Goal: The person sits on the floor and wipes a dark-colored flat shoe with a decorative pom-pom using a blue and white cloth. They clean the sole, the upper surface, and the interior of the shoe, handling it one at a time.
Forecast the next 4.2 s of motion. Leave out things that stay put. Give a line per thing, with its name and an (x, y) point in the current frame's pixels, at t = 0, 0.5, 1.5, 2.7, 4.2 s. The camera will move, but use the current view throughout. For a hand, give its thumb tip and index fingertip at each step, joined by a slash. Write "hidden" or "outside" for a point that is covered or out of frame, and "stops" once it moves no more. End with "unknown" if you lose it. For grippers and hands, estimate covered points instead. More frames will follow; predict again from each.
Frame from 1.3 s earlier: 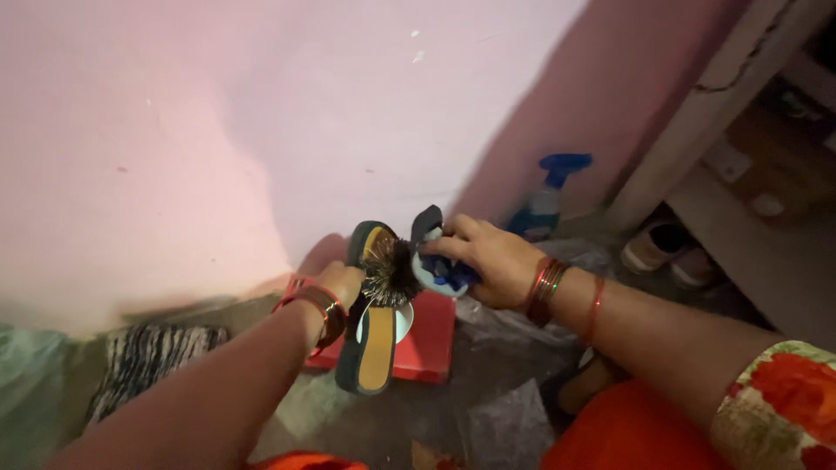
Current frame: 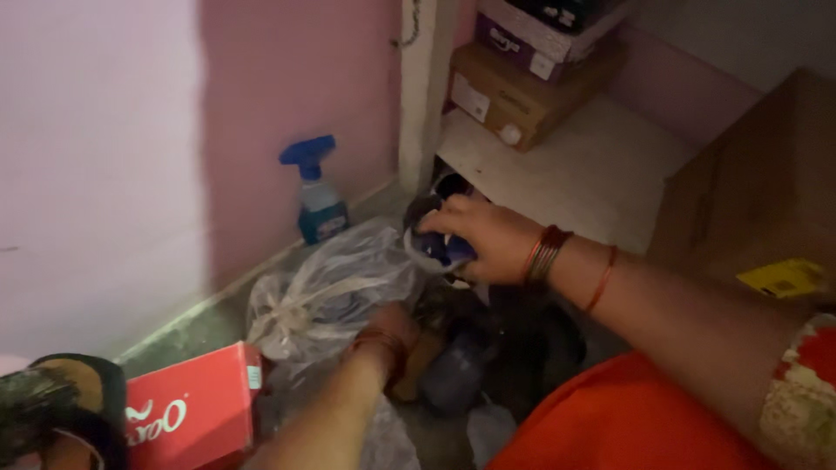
dark pom-pom sandal with tan insole: (426, 345) (456, 330) (26, 309) (33, 312) outside
blue and white cloth: (434, 239) (449, 245) (160, 284) (134, 214) (160, 344)
left hand: (424, 328)/(414, 296) (453, 307)/(440, 292) (96, 279)/(56, 261) (74, 294)/(49, 248) outside
right hand: (459, 272)/(420, 231) (474, 278)/(436, 236) (214, 311)/(137, 268) (176, 257)/(108, 196) (212, 364)/(142, 347)

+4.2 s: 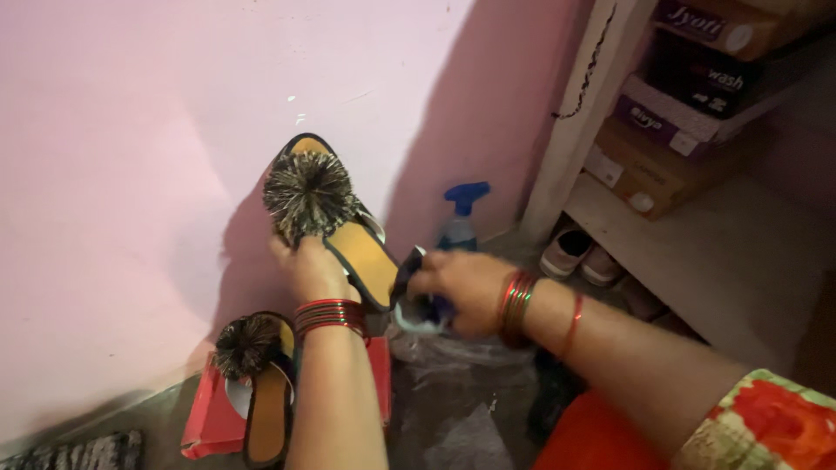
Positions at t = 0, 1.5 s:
dark pom-pom sandal with tan insole: (334, 225) (372, 256)
blue and white cloth: (419, 298) (409, 231)
left hand: (315, 233)/(293, 213) (328, 246)/(348, 240)
right hand: (451, 321)/(408, 297) (422, 270)/(393, 211)

